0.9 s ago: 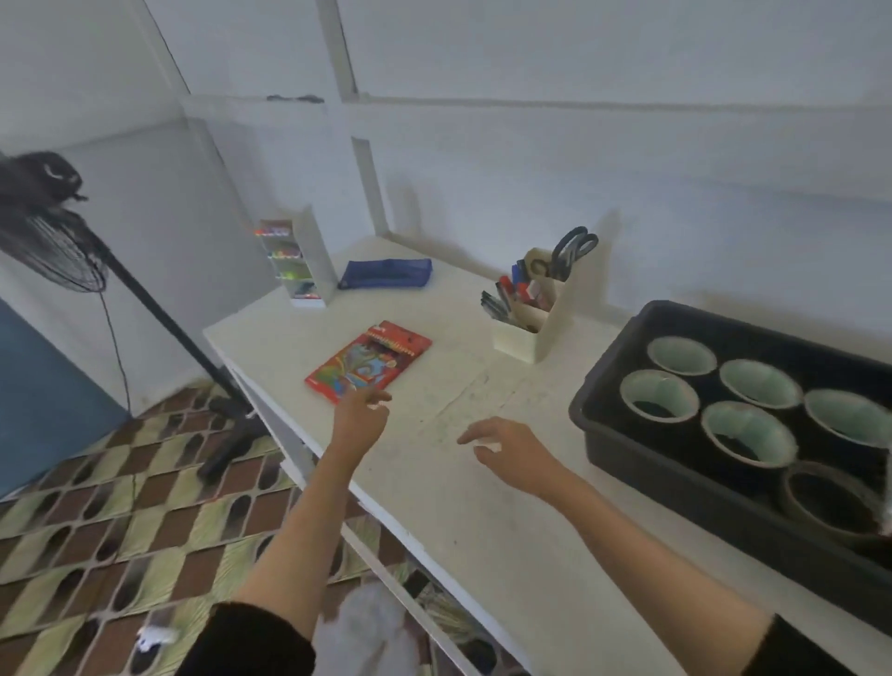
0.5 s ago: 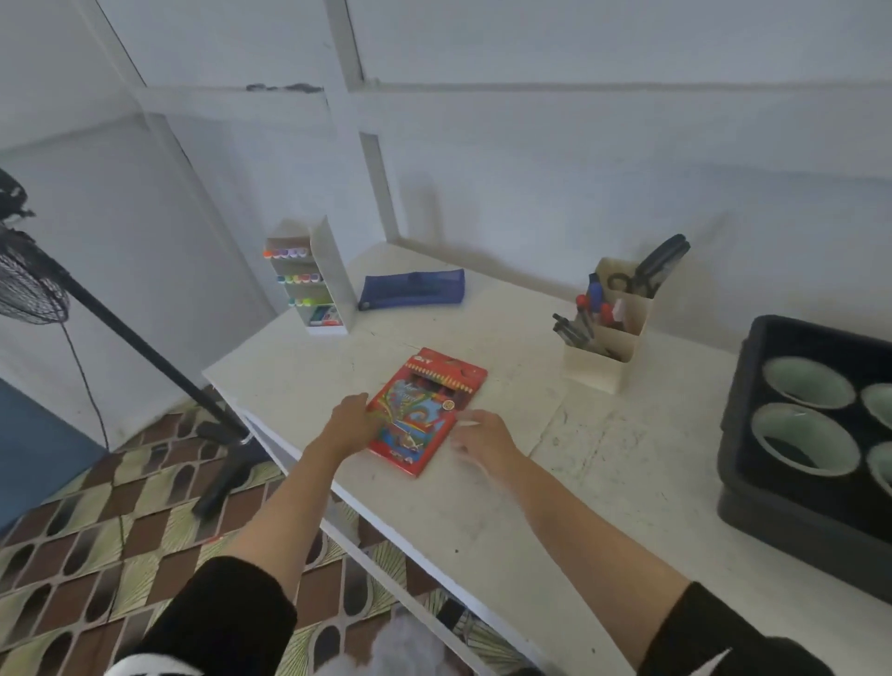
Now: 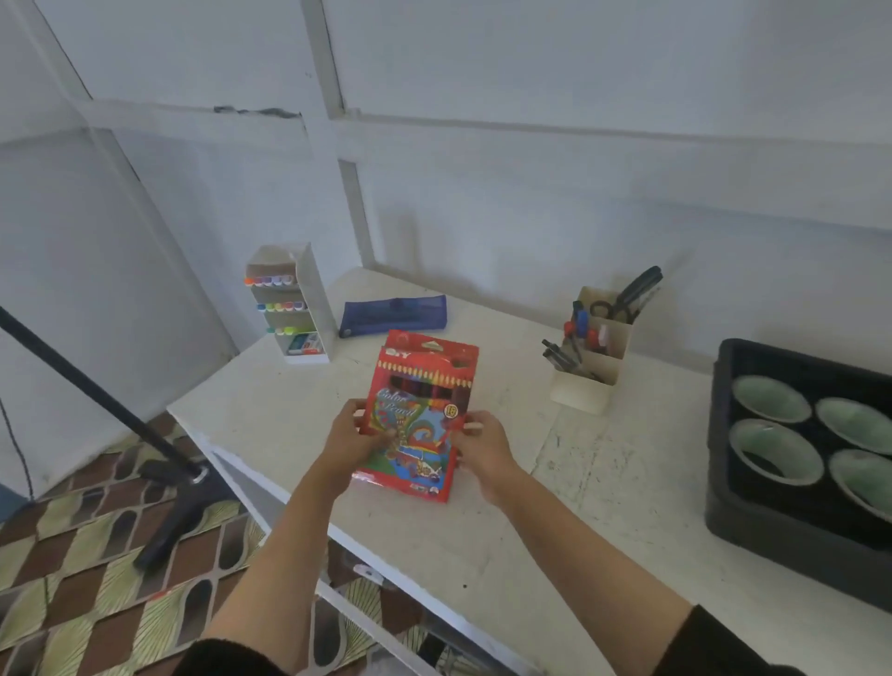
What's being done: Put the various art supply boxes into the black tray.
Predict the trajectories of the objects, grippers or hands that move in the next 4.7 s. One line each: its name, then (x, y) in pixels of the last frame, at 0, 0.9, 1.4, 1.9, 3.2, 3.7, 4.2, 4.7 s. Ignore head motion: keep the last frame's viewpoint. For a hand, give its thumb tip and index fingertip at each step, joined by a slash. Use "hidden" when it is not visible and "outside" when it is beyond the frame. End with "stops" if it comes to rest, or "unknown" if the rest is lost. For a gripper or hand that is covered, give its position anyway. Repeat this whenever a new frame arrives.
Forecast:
red colored pencil box: (417, 414) outside outside outside stops
blue pencil case: (394, 315) (394, 315) (394, 315) (394, 315) (399, 318) (424, 311) (566, 192) (889, 437)
left hand: (399, 430)/(380, 411) outside outside outside (364, 343)/(351, 305) (374, 315)/(378, 303) (492, 181)/(495, 177) (796, 381)/(796, 369)
right hand: (447, 431)/(456, 422) outside outside outside (443, 333)/(435, 302) (456, 304)/(454, 290) (636, 158)/(648, 157) outside

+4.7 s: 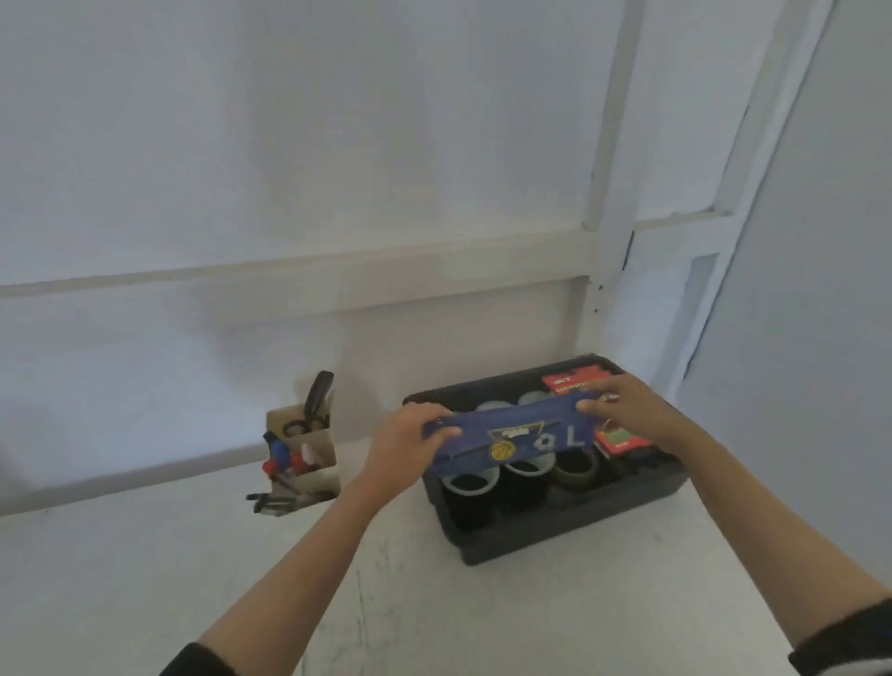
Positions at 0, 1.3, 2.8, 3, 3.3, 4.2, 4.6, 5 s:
blue pencil case: (511, 433) (538, 498) stops
white tiered marker rack: outside outside outside outside outside outside (161, 511) (291, 488)
left hand: (453, 426)/(450, 415) (236, 571)/(257, 546) (299, 566)/(301, 527) (185, 670)/(198, 613) outside outside (37, 472)/(95, 466) (218, 438)/(257, 439)
right hand: (578, 404)/(575, 406) (340, 535)/(361, 474) (391, 557)/(392, 527) (321, 596)/(314, 569) outside/(128, 674) outside (121, 431)/(112, 459) (285, 411)/(266, 440)

